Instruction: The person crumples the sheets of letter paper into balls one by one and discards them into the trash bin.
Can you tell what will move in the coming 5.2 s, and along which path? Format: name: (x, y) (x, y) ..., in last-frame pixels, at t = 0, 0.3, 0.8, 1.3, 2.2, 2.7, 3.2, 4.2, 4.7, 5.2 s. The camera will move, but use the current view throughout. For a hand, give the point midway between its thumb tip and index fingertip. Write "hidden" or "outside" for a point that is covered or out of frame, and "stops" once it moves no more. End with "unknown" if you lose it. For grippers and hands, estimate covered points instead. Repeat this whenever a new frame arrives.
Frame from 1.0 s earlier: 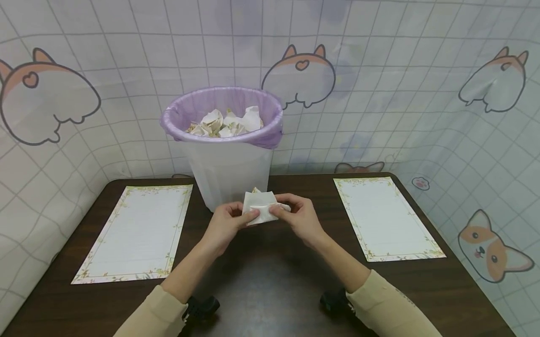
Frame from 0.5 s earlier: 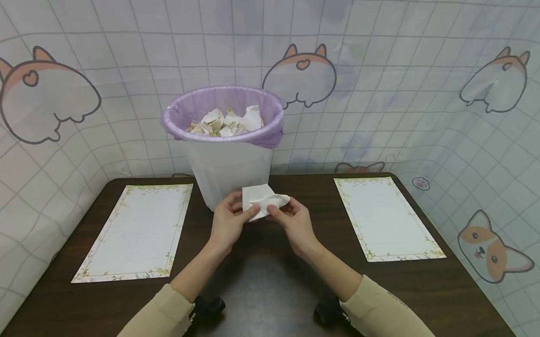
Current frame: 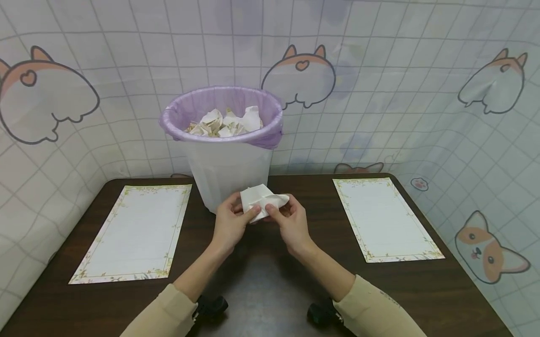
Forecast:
white floral-bordered letter paper: (261, 201) (261, 201) (266, 202) (268, 208) (266, 207) (268, 204) (266, 204) (263, 213) (264, 221) (261, 217)
left hand: (257, 199) (257, 202) (261, 205) (257, 208) (263, 207) (263, 206) (264, 210) (263, 207) (264, 212) (258, 209)
right hand: (268, 201) (267, 203) (270, 204) (275, 203) (267, 203) (268, 201) (270, 203) (265, 209) (266, 213) (268, 203)

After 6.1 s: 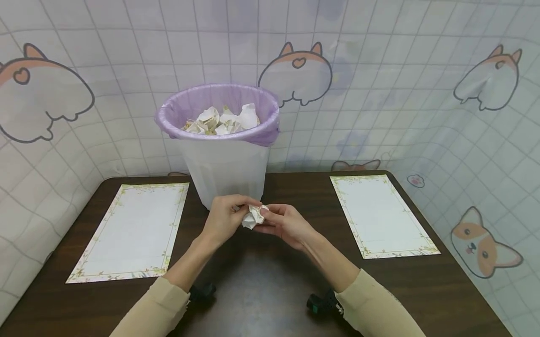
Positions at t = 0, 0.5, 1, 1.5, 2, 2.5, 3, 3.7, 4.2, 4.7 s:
white floral-bordered letter paper: (254, 216) (255, 212) (260, 209) (262, 206) (259, 206) (258, 199) (258, 196) (277, 180) (288, 162) (297, 134)
left hand: (253, 203) (254, 200) (259, 195) (260, 194) (257, 194) (254, 189) (254, 187) (214, 167) (158, 134) (167, 122)
right hand: (257, 210) (256, 206) (261, 205) (263, 205) (258, 202) (259, 196) (261, 192) (279, 176) (291, 160) (300, 135)

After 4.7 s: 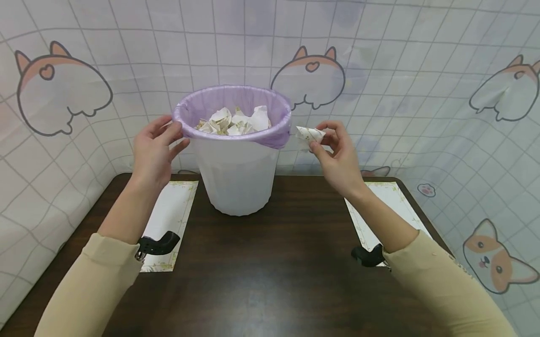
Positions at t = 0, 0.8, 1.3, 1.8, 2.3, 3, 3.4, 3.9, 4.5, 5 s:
white floral-bordered letter paper: (309, 138) (278, 108) (253, 102) hidden hidden hidden hidden hidden hidden hidden
white floral-bordered letter paper: (148, 225) (148, 225) (148, 225) (148, 225) (148, 225) (148, 225) (148, 225) (148, 225) (152, 228) (161, 243)
left hand: (181, 121) (185, 122) (187, 122) (186, 121) (181, 121) (189, 162) (182, 186) (167, 206) (161, 217) (167, 230)
right hand: (311, 138) (281, 110) (257, 105) (250, 106) (275, 115) (303, 157) (308, 179) (299, 197) (288, 206) (280, 212)

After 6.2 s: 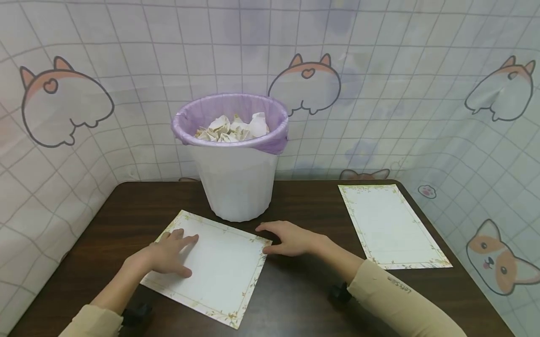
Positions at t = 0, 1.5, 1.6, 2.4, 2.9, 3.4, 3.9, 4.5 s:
white floral-bordered letter paper: (211, 264) (242, 272) (242, 272) (242, 270) (245, 267) (250, 265) (254, 259) (260, 255)
left hand: (198, 251) (211, 246) (212, 245) (210, 245) (211, 244) (210, 231) (207, 235) (209, 236)
right hand: (259, 236) (282, 241) (282, 240) (285, 224) (282, 238) (288, 235) (294, 232) (301, 227)

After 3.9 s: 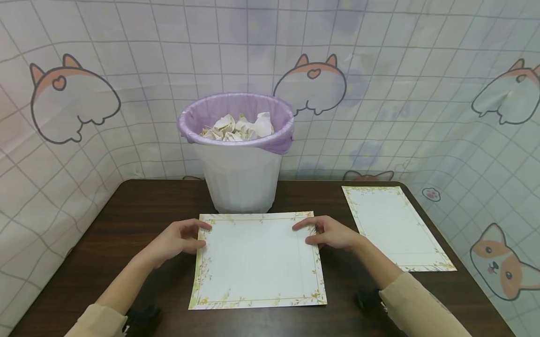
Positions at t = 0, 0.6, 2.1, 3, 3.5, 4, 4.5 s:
white floral-bordered letter paper: (257, 258) (263, 254) (260, 259) (260, 259) (265, 262) (269, 260) (267, 257)
left hand: (210, 233) (213, 235) (229, 237) (233, 226) (246, 233) (255, 239) (256, 237)
right hand: (297, 233) (304, 227) (288, 228) (280, 241) (275, 240) (272, 239) (271, 235)

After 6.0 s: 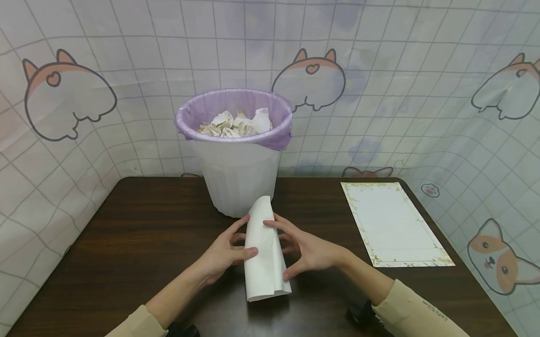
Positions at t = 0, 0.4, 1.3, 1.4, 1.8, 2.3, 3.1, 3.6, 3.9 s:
white floral-bordered letter paper: (265, 251) (264, 250) (265, 246) (266, 244) (271, 231) (273, 227) (274, 222) (271, 221) (269, 216)
left hand: (254, 230) (256, 231) (262, 232) (263, 231) (264, 228) (266, 229) (272, 224) (270, 214) (264, 209)
right hand: (272, 245) (270, 244) (271, 238) (272, 237) (275, 230) (277, 225) (278, 225) (278, 225) (274, 230)

